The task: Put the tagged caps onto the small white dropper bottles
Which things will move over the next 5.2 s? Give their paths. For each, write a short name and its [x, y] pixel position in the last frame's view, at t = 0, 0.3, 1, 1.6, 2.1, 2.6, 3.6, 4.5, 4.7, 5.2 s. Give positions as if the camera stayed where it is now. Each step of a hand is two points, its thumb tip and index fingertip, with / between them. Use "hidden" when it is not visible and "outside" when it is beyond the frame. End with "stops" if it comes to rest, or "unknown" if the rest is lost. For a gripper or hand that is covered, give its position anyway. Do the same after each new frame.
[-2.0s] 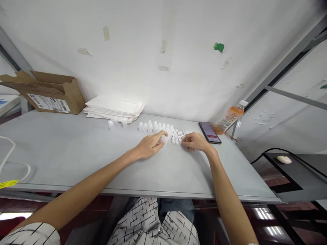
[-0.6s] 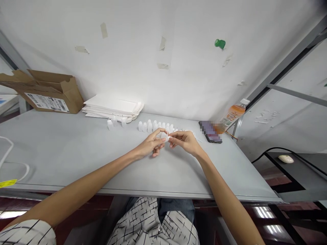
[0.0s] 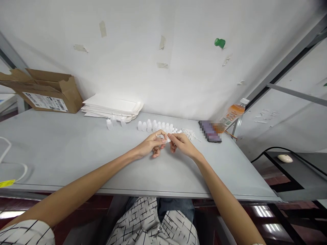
left hand: [167, 140]/[165, 140] [165, 138]/[163, 139] [163, 140]/[160, 140] [162, 139]/[160, 141] [161, 138]/[159, 140] [161, 137]/[159, 138] [161, 139]/[159, 141] [164, 140]/[164, 139] [161, 143]/[163, 141] [162, 146]/[163, 146]
right hand: [167, 134]/[174, 147] [167, 134]/[169, 145] [165, 134]/[173, 148] [164, 134]/[174, 148] [166, 135]/[170, 145] [167, 134]/[170, 146] [165, 135]/[172, 147] [164, 140]/[164, 141] [162, 143]/[162, 144] [163, 144]/[159, 146]

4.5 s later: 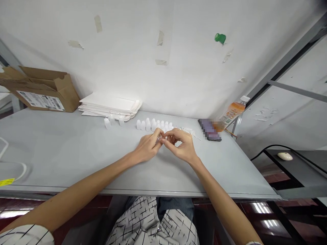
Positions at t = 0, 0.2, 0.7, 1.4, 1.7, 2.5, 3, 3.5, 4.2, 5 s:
left hand: [164, 139]/[163, 138] [160, 142]/[162, 140] [161, 146]/[162, 145] [163, 142]/[168, 135] [163, 142]/[169, 135] [163, 138]/[167, 131] [163, 139]/[165, 132] [166, 139]/[163, 135] [167, 139]/[168, 139] [165, 139]/[166, 140]
right hand: [163, 139]/[163, 140] [161, 142]/[161, 144] [162, 143]/[158, 145] [165, 140]/[162, 142] [165, 140]/[162, 140] [180, 127]/[180, 129] [180, 126]/[180, 129] [175, 128]/[175, 131] [170, 131]/[170, 134] [168, 132]/[167, 136]

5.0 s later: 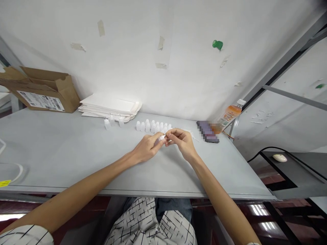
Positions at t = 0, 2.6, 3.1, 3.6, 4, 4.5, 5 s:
small white dropper bottle: [160, 138] [104, 117] stops
small white capped dropper bottle: [107, 125] [107, 125] [107, 125] [106, 123] [101, 122] [101, 120] [102, 119]
left hand: [165, 140]/[165, 141] [106, 124]/[104, 115] [114, 127]/[103, 117] [112, 126]/[102, 128] [105, 126]/[97, 128] [104, 124]/[100, 125] [105, 125]/[100, 124]
right hand: [167, 133]/[166, 137] [174, 128]/[173, 138] [172, 131]/[173, 140] [170, 132]/[173, 143] stops

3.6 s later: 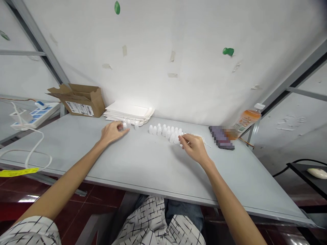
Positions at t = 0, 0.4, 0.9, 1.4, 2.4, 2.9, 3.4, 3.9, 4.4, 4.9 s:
small white dropper bottle: hidden hidden hidden [171, 139] [171, 137] [170, 137] [163, 139] [160, 143] [161, 143] [165, 137]
small white cap with tether tag: hidden hidden hidden hidden hidden hidden [198, 139] [202, 135] [201, 132] [172, 130]
left hand: [129, 129]/[121, 130] [123, 129]/[117, 130] [122, 128]/[119, 128] [123, 128]/[119, 127] [172, 138]/[172, 135] [171, 139]/[170, 138] [167, 140]/[165, 140] [165, 150]/[163, 144] [164, 145]/[161, 145] [169, 135]/[169, 141]
right hand: [180, 136]/[183, 147] [180, 137]/[184, 148] [179, 139]/[183, 148] [179, 138]/[184, 148] [202, 136]/[200, 136] [196, 140]/[194, 141] [199, 138]/[198, 138] [204, 132]/[204, 133] [201, 129]/[201, 129] [173, 128]/[174, 130]

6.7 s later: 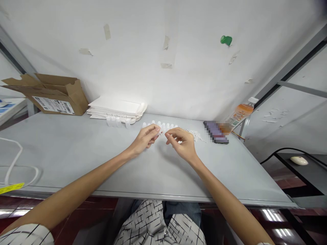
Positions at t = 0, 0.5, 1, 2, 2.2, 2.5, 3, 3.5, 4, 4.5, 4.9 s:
small white cap with tether tag: [165, 133] [161, 135] [159, 137] [162, 134] [163, 135] [163, 136] [163, 136] [168, 133] stops
left hand: [161, 128]/[160, 134] [161, 130]/[159, 135] [160, 131]/[156, 136] [163, 135]/[164, 135] [164, 136]/[163, 136] [164, 137]/[161, 136] [165, 137]/[158, 135] stops
right hand: [166, 135]/[165, 139] [165, 136]/[162, 138] [163, 139]/[158, 140] [167, 136]/[163, 137] [167, 136]/[164, 138] [167, 137]/[164, 139] [168, 137]/[163, 140] [169, 132]/[171, 124] [167, 133]/[169, 133] [167, 136]/[167, 134] [166, 138]/[167, 136]

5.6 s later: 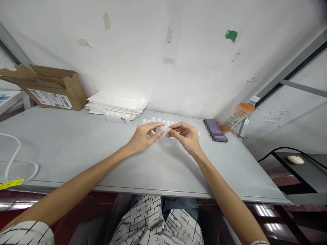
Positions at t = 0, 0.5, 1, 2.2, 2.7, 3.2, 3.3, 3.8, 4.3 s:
small white dropper bottle: [162, 129] [162, 132] [162, 134] [162, 131] [162, 132] [162, 134] stops
left hand: [164, 131]/[166, 129] [164, 134]/[166, 131] [163, 135]/[167, 132] [163, 133]/[166, 129] [164, 133]/[166, 130] [164, 136]/[167, 132] [164, 137]/[167, 132] [163, 136]/[168, 133] [163, 138]/[168, 136]

